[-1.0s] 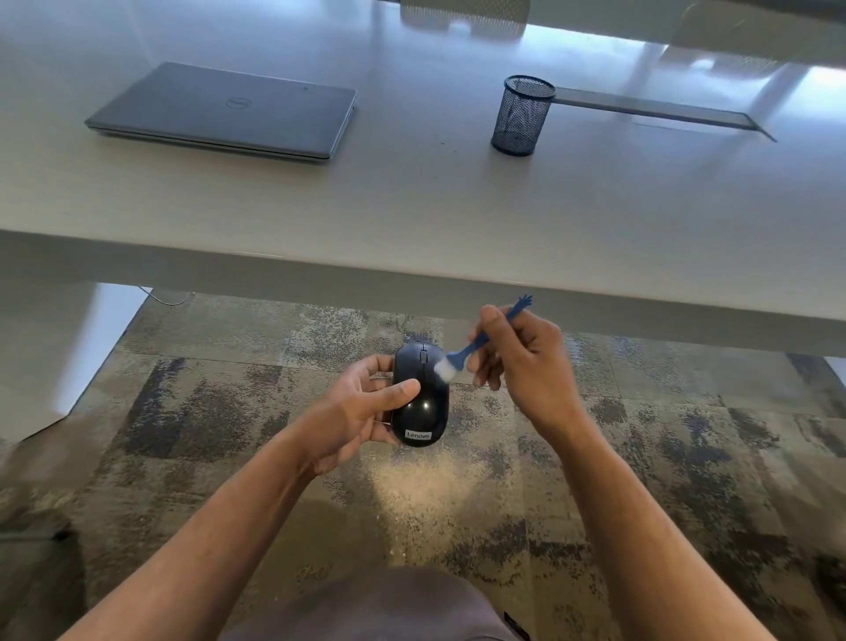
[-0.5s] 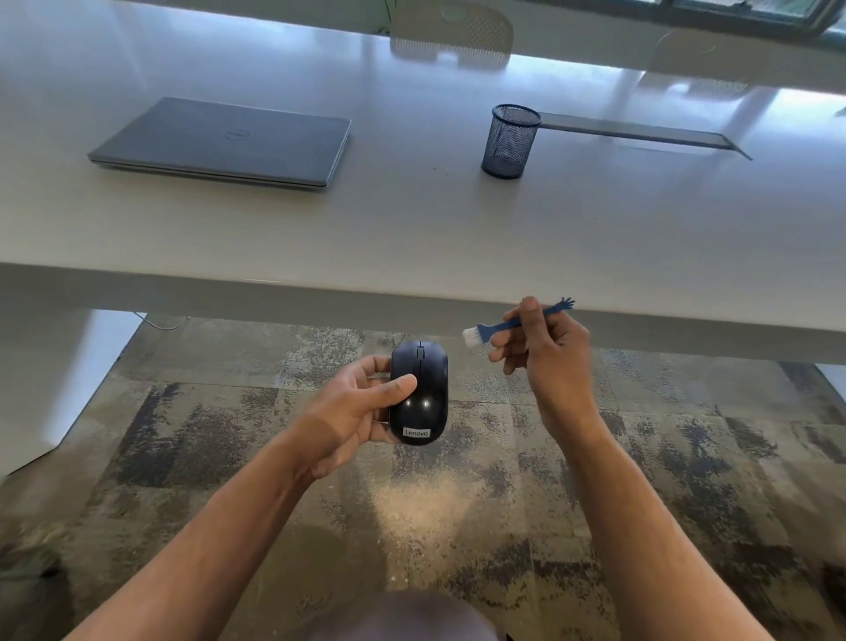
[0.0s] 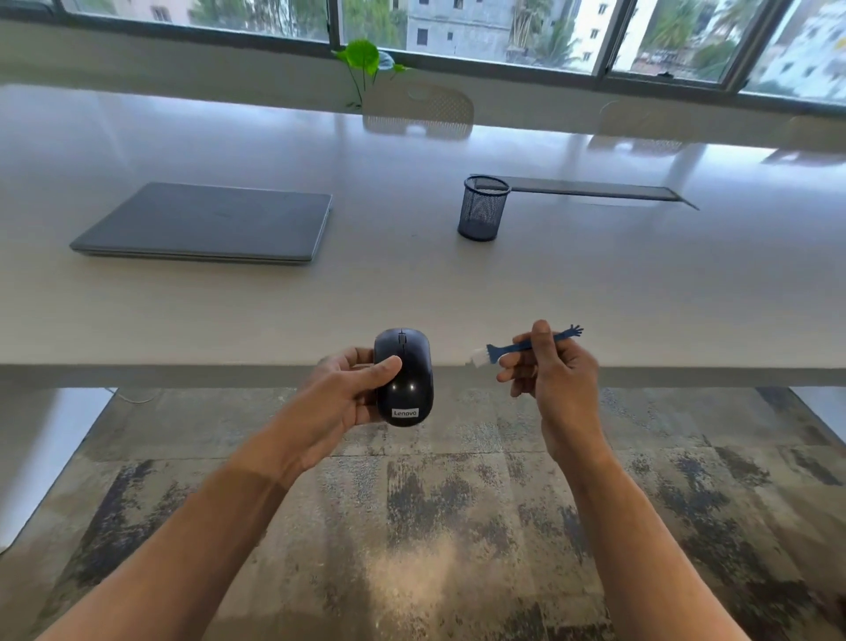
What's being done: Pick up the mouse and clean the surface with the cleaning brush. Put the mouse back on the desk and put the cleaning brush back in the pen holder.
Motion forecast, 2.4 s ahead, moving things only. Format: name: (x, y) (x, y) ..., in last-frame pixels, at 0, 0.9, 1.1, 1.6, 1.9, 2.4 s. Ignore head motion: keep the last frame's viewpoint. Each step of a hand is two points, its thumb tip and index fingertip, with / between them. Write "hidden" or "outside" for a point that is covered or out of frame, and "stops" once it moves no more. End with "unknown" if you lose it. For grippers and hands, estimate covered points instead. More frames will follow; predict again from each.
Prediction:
black wireless computer mouse: (403, 377) (419, 246) (420, 241) (416, 247) stops
blue cleaning brush with white bristles: (526, 345) (513, 240) (513, 234) (528, 193) (525, 167) (497, 178)
left hand: (398, 367)/(399, 360) (418, 235)/(421, 240) (420, 230)/(420, 237) (419, 229)/(408, 246) (404, 220)/(389, 226) (383, 244)/(376, 244)
right hand: (541, 322)/(514, 342) (521, 225)/(503, 242) (522, 219)/(504, 235) (535, 181)/(520, 196) (532, 155)/(517, 171) (493, 162)/(492, 185)

